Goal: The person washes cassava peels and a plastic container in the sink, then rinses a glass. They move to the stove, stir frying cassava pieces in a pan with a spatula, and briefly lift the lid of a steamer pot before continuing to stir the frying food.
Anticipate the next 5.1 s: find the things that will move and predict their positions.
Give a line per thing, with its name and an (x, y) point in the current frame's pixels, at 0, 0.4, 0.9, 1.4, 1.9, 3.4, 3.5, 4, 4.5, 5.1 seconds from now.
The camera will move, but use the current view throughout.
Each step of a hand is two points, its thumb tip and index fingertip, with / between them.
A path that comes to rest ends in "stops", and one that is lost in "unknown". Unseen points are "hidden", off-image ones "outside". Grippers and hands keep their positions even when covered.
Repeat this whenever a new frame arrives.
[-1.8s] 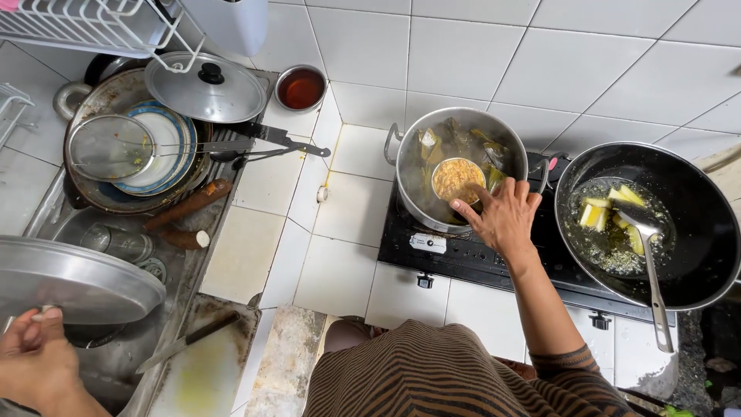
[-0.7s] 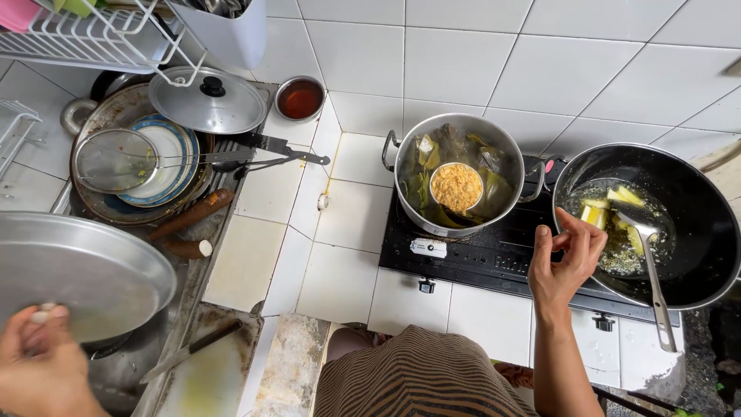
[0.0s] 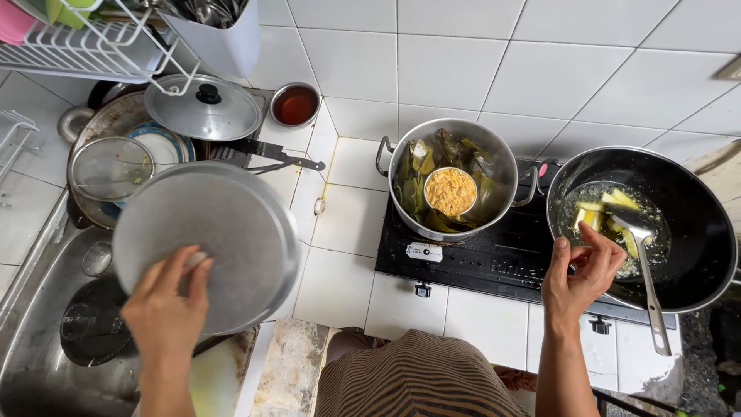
aluminium steamer lid with wooden knob: (206, 247) (383, 217) (451, 174) stops
long metal spatula: (645, 264) (645, 264) (645, 264) (645, 264) (645, 264) (667, 256) (687, 263) (623, 251) (640, 249) (661, 266)
batch of fried cassava pieces: (606, 217) (606, 217) (606, 217) (606, 217) (606, 217) (589, 213) (593, 212) (577, 215) (600, 219) (617, 241)
left hand: (207, 260)/(197, 255) (376, 224)/(376, 216) (456, 167)/(455, 165) (452, 164)/(447, 162) (454, 169)/(450, 156) (382, 332)/(384, 309) (381, 345)/(383, 322) outside/(370, 411) outside outside
right hand: (566, 238)/(580, 227) (589, 247)/(604, 238) (636, 267)/(656, 263) (641, 280)/(664, 276) (641, 280)/(663, 276) (680, 307)/(673, 306) (696, 310)/(688, 310) (650, 300)/(640, 294) (669, 298)/(653, 298) (716, 303)/(693, 282)

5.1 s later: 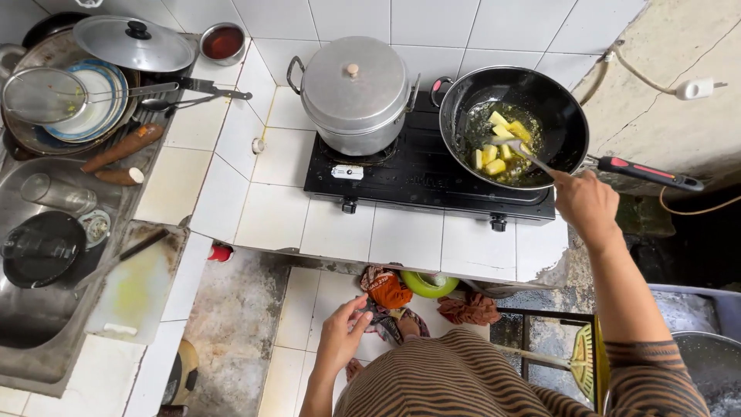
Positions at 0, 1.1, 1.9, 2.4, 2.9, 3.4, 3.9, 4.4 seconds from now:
long metal spatula: (533, 160) (535, 155) (522, 132) (545, 156) hidden hidden hidden hidden
green oval container of marinated cassava: hidden hidden hidden outside outside outside outside (134, 355)
batch of fried cassava pieces: (501, 145) (500, 143) (493, 127) (502, 139) hidden hidden hidden hidden
left hand: (369, 313)/(367, 294) (394, 294)/(389, 275) (389, 297)/(384, 279) (339, 313)/(331, 296) outside outside outside outside/(149, 412)
right hand: (562, 174)/(549, 163) (569, 183)/(556, 176) (543, 165)/(542, 152) (552, 199)/(562, 194) (364, 225)/(363, 191) (278, 333)/(271, 301) (250, 356)/(245, 320) (244, 340)/(254, 302)

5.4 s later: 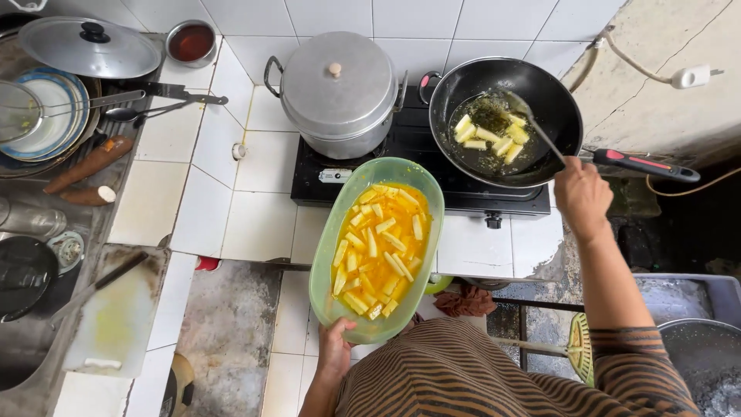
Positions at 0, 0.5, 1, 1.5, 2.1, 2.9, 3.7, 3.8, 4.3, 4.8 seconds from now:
long metal spatula: (540, 132) (554, 160) (510, 140) (507, 166) (509, 158) (517, 162) (522, 166) (522, 166) (519, 158) (541, 145)
green oval container of marinated cassava: (377, 249) (387, 239) (387, 239) (393, 238) (389, 242) stops
batch of fried cassava pieces: (491, 136) (486, 135) (467, 123) (468, 141) (483, 144) (476, 136) (483, 129) (483, 128) (489, 131) (487, 135)
left hand: (353, 325)/(345, 299) (365, 308)/(357, 286) (367, 306)/(362, 287) (372, 303)/(369, 286) (370, 307)/(363, 285) (373, 310)/(370, 294) stops
right hand: (576, 172)/(570, 171) (606, 171)/(606, 182) (544, 159)/(549, 156) (543, 201)/(544, 199) (546, 191)/(549, 187) (553, 191)/(552, 191) (562, 200)/(563, 195) (563, 199)/(564, 197) (562, 191)/(567, 191) (575, 174)/(580, 174)

